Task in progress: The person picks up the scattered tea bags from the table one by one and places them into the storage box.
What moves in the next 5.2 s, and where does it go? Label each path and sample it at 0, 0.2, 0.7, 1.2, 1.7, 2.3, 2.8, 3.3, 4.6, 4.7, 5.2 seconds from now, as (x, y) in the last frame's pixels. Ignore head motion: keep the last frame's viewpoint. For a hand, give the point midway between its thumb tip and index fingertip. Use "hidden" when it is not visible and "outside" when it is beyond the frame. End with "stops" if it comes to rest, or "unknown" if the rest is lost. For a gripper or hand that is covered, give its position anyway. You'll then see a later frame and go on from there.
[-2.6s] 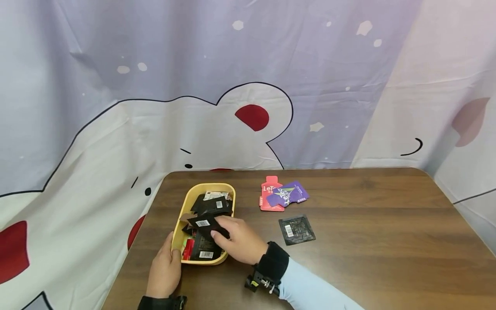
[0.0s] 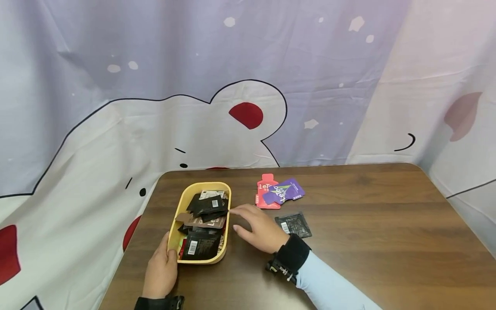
black tea bag with barcode: (294, 226) (294, 226) (294, 226) (291, 227) (290, 228) (287, 226) (287, 227) (288, 225) (229, 224) (224, 226) (202, 236)
right hand: (232, 220) (242, 219) (271, 219) (287, 222) (286, 230) (288, 228) (289, 228) (291, 229) (228, 227) (224, 228) (201, 237)

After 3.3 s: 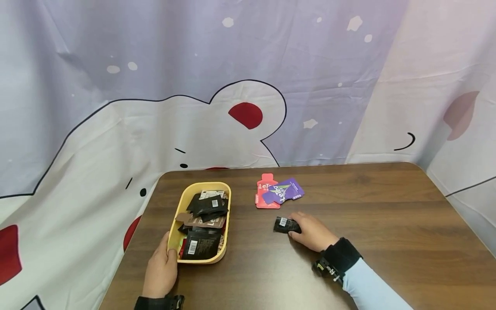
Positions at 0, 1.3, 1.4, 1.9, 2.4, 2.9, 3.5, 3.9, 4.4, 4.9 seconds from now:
black tea bag with barcode: (287, 225) (228, 224) (223, 226) (202, 236) (200, 246) (200, 248) (204, 244) stops
right hand: (290, 228) (228, 226) (223, 227) (201, 237) (200, 245) (200, 248) (208, 234) (224, 214) (242, 203) (268, 193)

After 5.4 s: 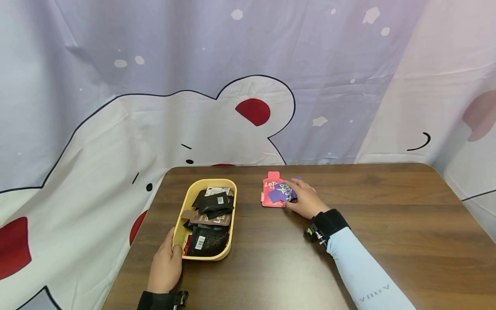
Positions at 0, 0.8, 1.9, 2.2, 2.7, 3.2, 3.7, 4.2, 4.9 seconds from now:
purple tea bag: (285, 192) (287, 195) (296, 182) (296, 179) (293, 178) (264, 179) (232, 185) (202, 199) (206, 193)
right hand: (286, 192) (287, 197) (296, 181) (297, 179) (294, 180) (263, 182) (230, 186) (206, 198) (205, 208)

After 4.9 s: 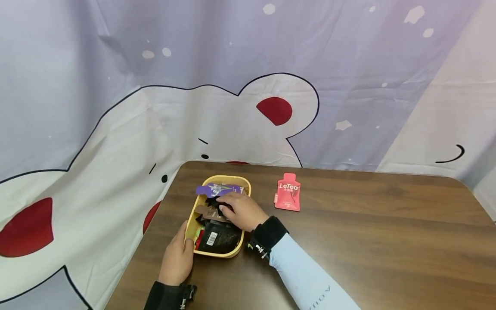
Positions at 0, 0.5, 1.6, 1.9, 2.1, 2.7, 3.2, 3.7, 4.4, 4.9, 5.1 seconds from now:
pink LeTea tea bag: (288, 193) (288, 193) (288, 193) (288, 193) (288, 193) (289, 192) (289, 191) (292, 184) (294, 181) (280, 179) (266, 180)
right hand: (218, 205) (219, 204) (260, 189) (274, 189) (277, 190) (282, 200) (284, 199) (287, 184) (291, 180) (272, 177) (258, 179)

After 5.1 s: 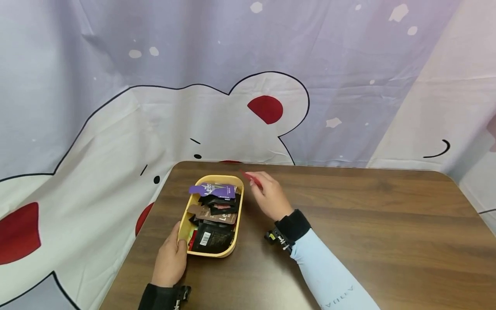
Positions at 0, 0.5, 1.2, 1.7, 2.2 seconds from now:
pink LeTea tea bag: (253, 179) (227, 187) (225, 194) stops
right hand: (250, 178) (224, 185) (215, 203) (213, 210) (213, 208)

